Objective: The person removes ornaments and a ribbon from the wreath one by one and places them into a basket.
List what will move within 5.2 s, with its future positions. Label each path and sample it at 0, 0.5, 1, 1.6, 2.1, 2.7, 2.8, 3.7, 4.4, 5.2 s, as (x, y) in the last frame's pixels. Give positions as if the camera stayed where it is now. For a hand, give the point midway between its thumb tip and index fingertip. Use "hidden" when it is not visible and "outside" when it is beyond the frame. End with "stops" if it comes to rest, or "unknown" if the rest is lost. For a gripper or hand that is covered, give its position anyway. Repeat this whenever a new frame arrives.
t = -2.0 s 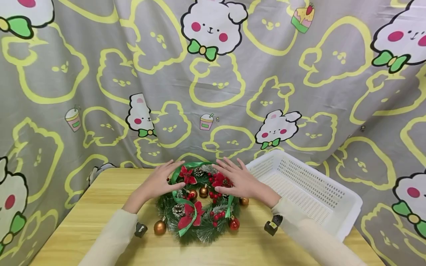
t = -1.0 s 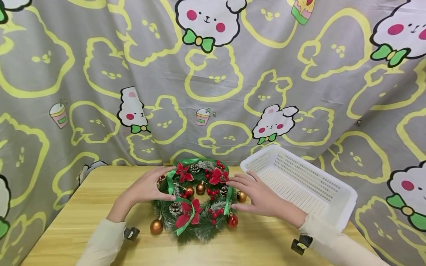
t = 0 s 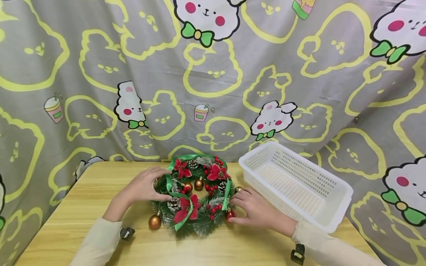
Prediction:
small red bauble: (230, 216) (230, 215) (231, 215) (232, 213) (236, 205) (239, 197) (239, 196) (248, 180) (253, 171) (263, 150)
right hand: (230, 215) (231, 218) (231, 218) (231, 215) (235, 206) (237, 199) (238, 199) (247, 183) (252, 174) (263, 151)

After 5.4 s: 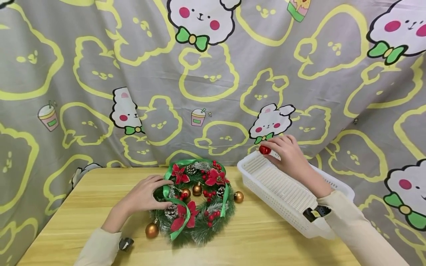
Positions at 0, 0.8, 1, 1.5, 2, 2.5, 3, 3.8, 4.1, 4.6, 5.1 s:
small red bauble: (265, 149) (274, 152) (276, 156) (276, 164) (275, 170) (274, 173) stops
right hand: (264, 151) (273, 154) (275, 158) (276, 167) (275, 174) (274, 177) (273, 175) (271, 160) (264, 151) (245, 167) (235, 191)

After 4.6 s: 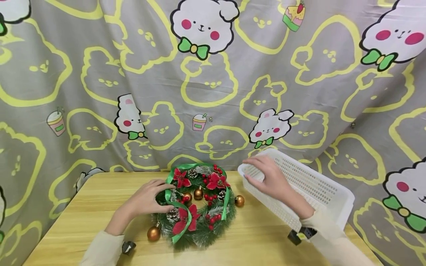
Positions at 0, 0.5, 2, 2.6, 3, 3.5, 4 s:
small gold bauble: (240, 201) (240, 201) (240, 200) (240, 198) (241, 194) (242, 189) (243, 182)
right hand: (245, 170) (235, 194) (237, 201) (239, 200) (238, 196) (240, 191) (241, 184)

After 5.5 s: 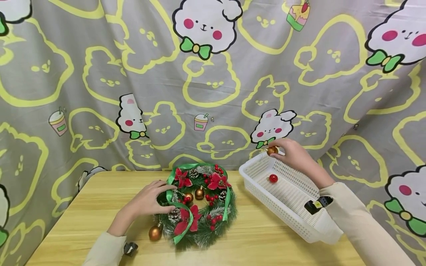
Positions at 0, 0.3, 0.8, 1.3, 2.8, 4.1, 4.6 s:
small gold bauble: (272, 150) (277, 150) (283, 155) (286, 166) (282, 179) (280, 182) (280, 184)
right hand: (271, 153) (276, 152) (281, 156) (285, 167) (282, 181) stops

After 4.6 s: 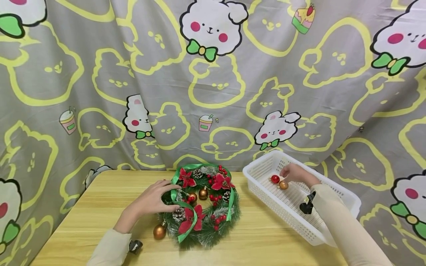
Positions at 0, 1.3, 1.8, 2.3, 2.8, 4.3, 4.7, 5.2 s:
right hand: (285, 182) (252, 172) (191, 214) (157, 240) (155, 238) (157, 227) (153, 230) (150, 250)

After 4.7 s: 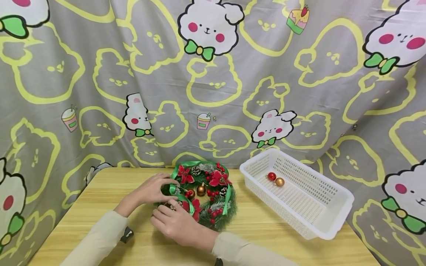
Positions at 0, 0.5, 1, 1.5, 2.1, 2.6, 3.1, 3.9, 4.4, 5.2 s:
large gold bauble: hidden hidden hidden (155, 218) (170, 203) (199, 181) (233, 160) (263, 156) (267, 159) (266, 164)
right hand: (151, 223) (148, 243) (148, 218) (152, 221) (168, 207) (198, 183) (234, 161) (264, 157) (269, 159) (267, 165)

